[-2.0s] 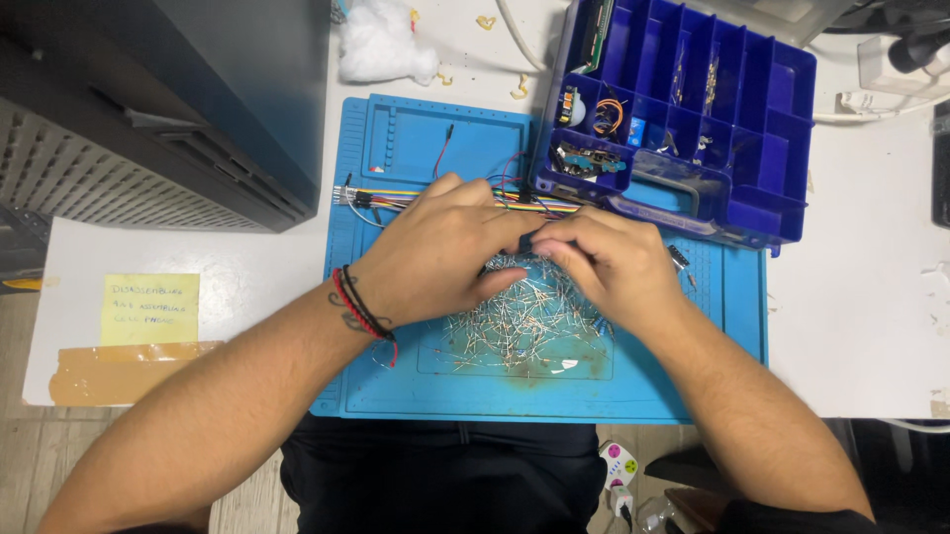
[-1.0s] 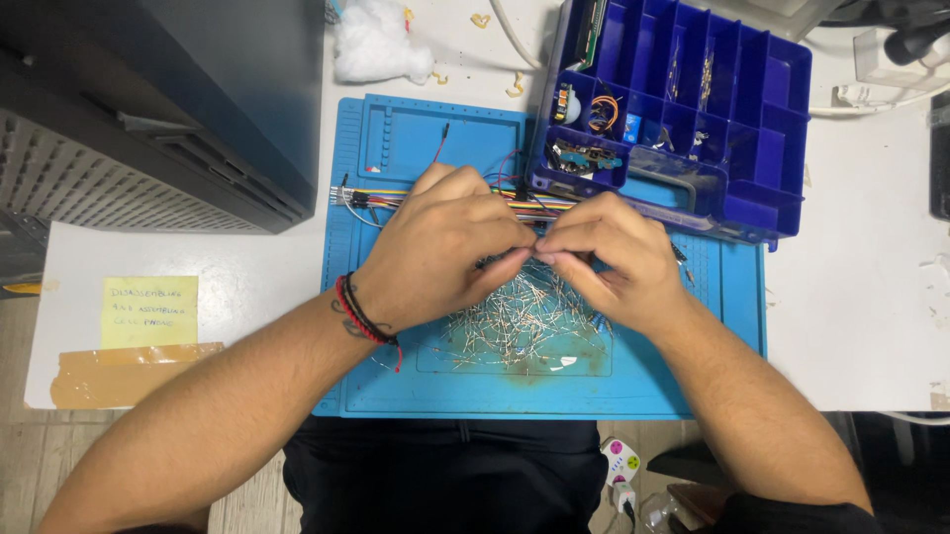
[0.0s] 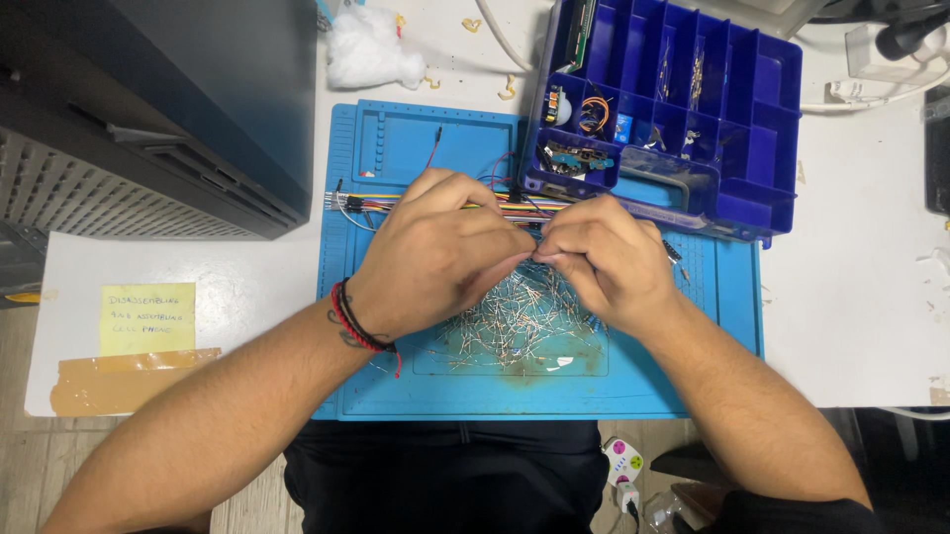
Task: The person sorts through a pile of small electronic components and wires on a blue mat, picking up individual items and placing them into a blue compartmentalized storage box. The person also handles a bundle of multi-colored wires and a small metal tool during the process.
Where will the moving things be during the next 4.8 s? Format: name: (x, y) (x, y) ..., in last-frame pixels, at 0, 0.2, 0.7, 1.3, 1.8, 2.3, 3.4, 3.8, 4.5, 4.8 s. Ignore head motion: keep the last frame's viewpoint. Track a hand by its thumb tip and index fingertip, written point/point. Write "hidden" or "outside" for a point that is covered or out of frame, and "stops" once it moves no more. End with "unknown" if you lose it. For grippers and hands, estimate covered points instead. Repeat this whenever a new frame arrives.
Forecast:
right hand: (543, 246)/(539, 253) (544, 245)/(541, 250) (538, 248)/(542, 246) (571, 241)/(564, 252) (550, 242)/(564, 236) (542, 251)/(564, 245) (544, 252)/(563, 246) (549, 248)/(568, 248) (545, 259)/(563, 260) (546, 263)/(562, 258)

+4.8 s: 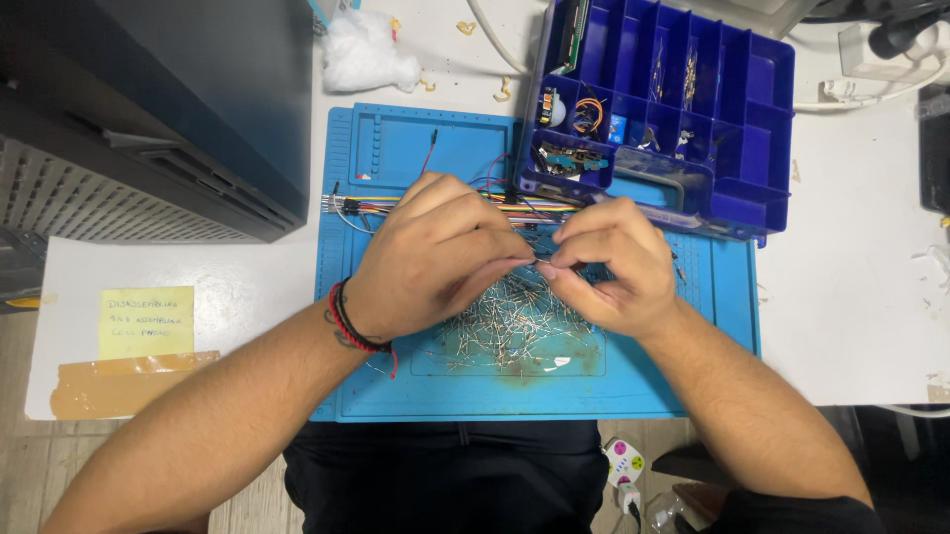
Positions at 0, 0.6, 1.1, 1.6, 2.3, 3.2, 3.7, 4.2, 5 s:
left hand: (522, 259)/(526, 253) (526, 262)/(535, 262) (525, 263)/(543, 259) (535, 266)/(535, 250) (526, 252)/(531, 240) (519, 230)/(515, 226) (528, 245)/(529, 239) stops
right hand: (542, 263)/(558, 258) (541, 263)/(549, 256) (542, 261)/(545, 259) (538, 253)/(543, 252) (539, 251)/(557, 232) (582, 234)/(590, 237) (534, 246)/(545, 240) (542, 245)/(552, 242) (552, 244)/(556, 243)

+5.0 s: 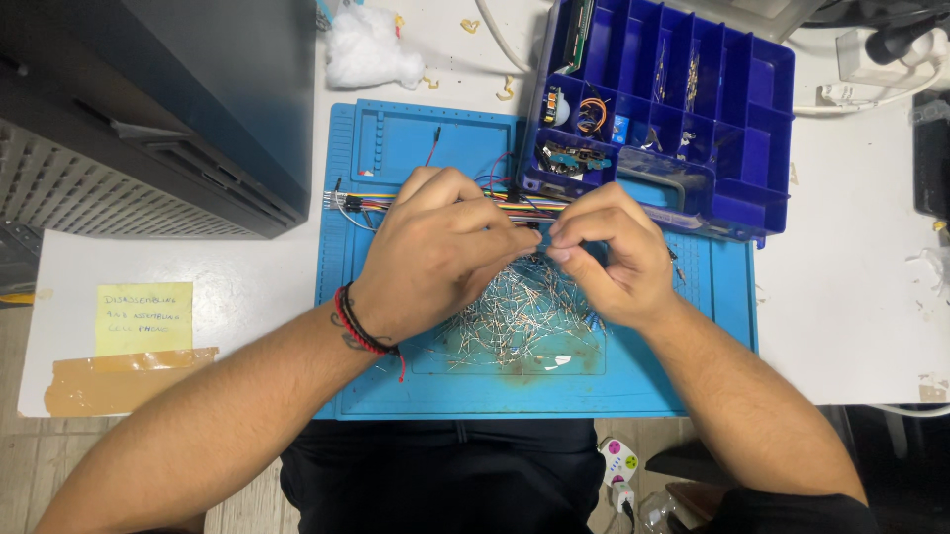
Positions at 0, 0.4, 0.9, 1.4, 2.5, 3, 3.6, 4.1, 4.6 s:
left hand: (535, 246)/(538, 239) (534, 246)/(532, 243) (535, 248)/(534, 245) (528, 240)/(533, 238) (529, 242)/(532, 219) (438, 132)/(448, 116) (467, 223)/(479, 226) (457, 224)/(445, 238) (504, 212)/(502, 207)
right hand: (556, 242)/(559, 242) (550, 233)/(547, 230) (554, 236)/(551, 240) (547, 234)/(549, 223) (813, 78)/(801, 60) (574, 250)/(586, 243) (495, 309)/(489, 229) (526, 252)/(532, 229) (531, 241)/(515, 234)

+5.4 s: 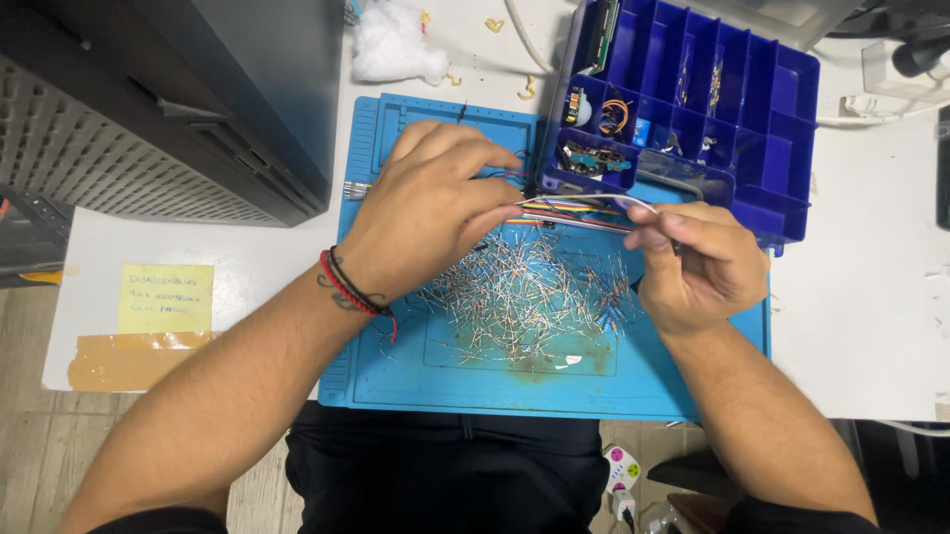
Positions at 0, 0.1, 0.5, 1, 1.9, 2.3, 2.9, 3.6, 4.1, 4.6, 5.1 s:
white jumper wire: (582, 197) (593, 194) (619, 200) (642, 209) (602, 226) (642, 232) (489, 189) (581, 261) (564, 233) (555, 247) (563, 244)
left hand: (520, 214)/(513, 203) (528, 213)/(521, 204) (472, 202)/(472, 207) (507, 225)/(489, 200) (553, 240)/(572, 226) (547, 320)/(563, 314) (485, 206)/(521, 180) (562, 299)/(598, 298) (548, 243)/(593, 227) (543, 252)/(561, 238) (545, 243)/(569, 232)
right hand: (657, 225)/(667, 224) (672, 221)/(683, 220) (731, 207)/(750, 215) (772, 188)/(789, 192) (600, 228)/(631, 250) (748, 174)/(774, 200) (564, 230)/(542, 226) (604, 200)/(593, 196) (578, 235)/(573, 223) (560, 246)/(565, 243) (585, 212)/(581, 205)

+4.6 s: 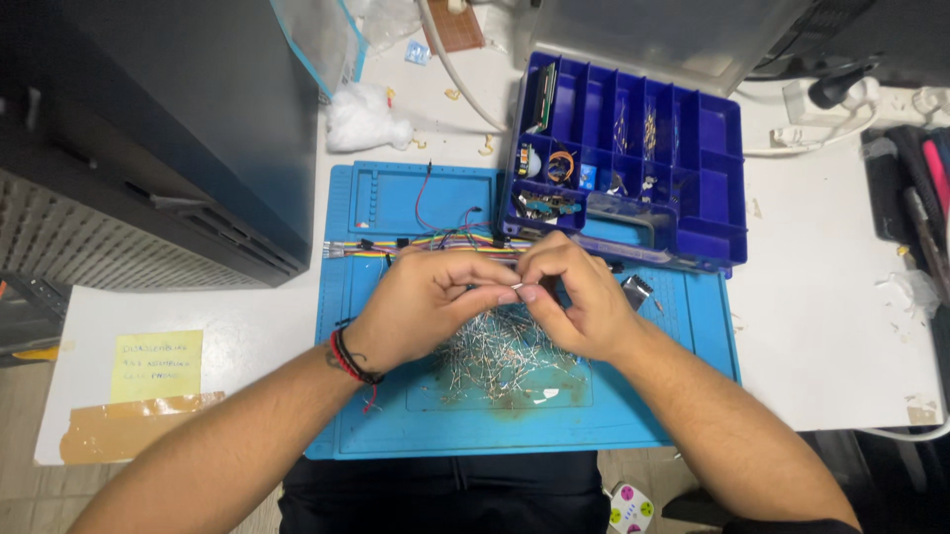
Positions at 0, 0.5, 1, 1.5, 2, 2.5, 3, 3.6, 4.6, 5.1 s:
white jumper wire: (518, 286) (522, 283) (523, 273) (520, 269) (545, 256) (572, 169) (566, 172) (560, 176) stops
black jumper wire: hidden hidden hidden hidden hidden hidden hidden (466, 235) (475, 229) (497, 242)
left hand: (507, 291)/(522, 278) (505, 283)/(526, 272) (504, 275)/(517, 269) (507, 271)/(528, 260) (514, 287)/(515, 254) (479, 245)/(477, 251) (441, 207)/(444, 201) (440, 244)/(427, 243) (459, 241)/(459, 231) (441, 218)/(432, 216)
right hand: (522, 285)/(527, 282) (540, 253)/(536, 247) (526, 280)/(529, 261) (519, 274)/(530, 264) (561, 244)/(562, 244) (588, 156)/(584, 147) (568, 179)/(564, 174) (500, 249)/(491, 227) (510, 226)/(506, 222) (591, 218)/(591, 212)

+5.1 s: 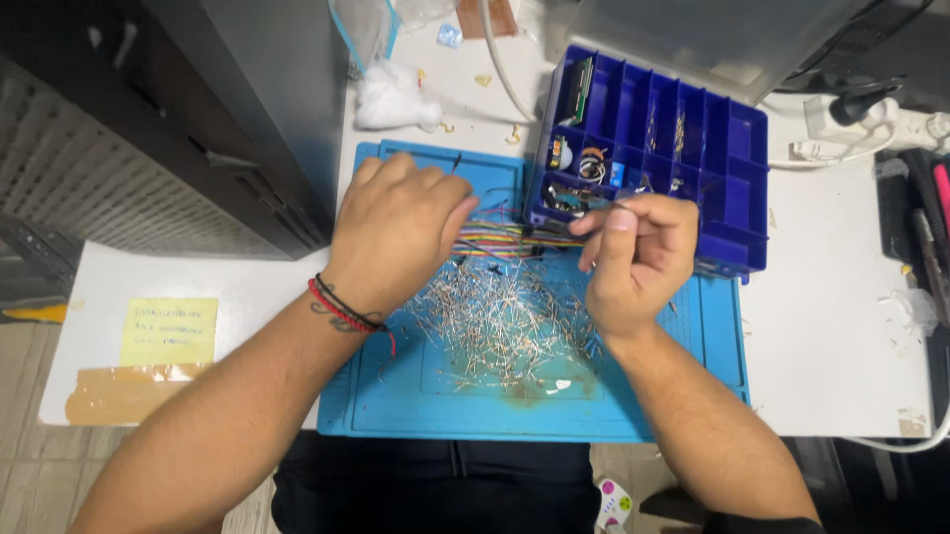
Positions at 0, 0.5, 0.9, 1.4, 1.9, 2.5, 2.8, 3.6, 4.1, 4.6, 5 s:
black jumper wire: (527, 231) (572, 267) (548, 257) (480, 185) (554, 284) (534, 240) (533, 248) (536, 238) (533, 242) (537, 237) (541, 246)
left hand: (471, 204)/(460, 201) (524, 256)/(545, 244) (515, 272)/(553, 296) (483, 195)/(498, 168) (542, 292)/(559, 308) (515, 255)/(550, 244) (519, 263)/(549, 257) (521, 246)/(529, 237) (518, 236)/(532, 228) (531, 245)/(538, 233) (537, 263)/(533, 256)
right hand: (625, 213)/(624, 208) (630, 248)/(623, 240) (618, 185)/(618, 178) (520, 301)/(510, 298) (597, 221)/(588, 223) (534, 247)/(536, 242) (525, 248)/(526, 243) (551, 227)/(548, 222) (543, 240)/(533, 233) (550, 241)/(541, 238) (566, 243)/(554, 240)

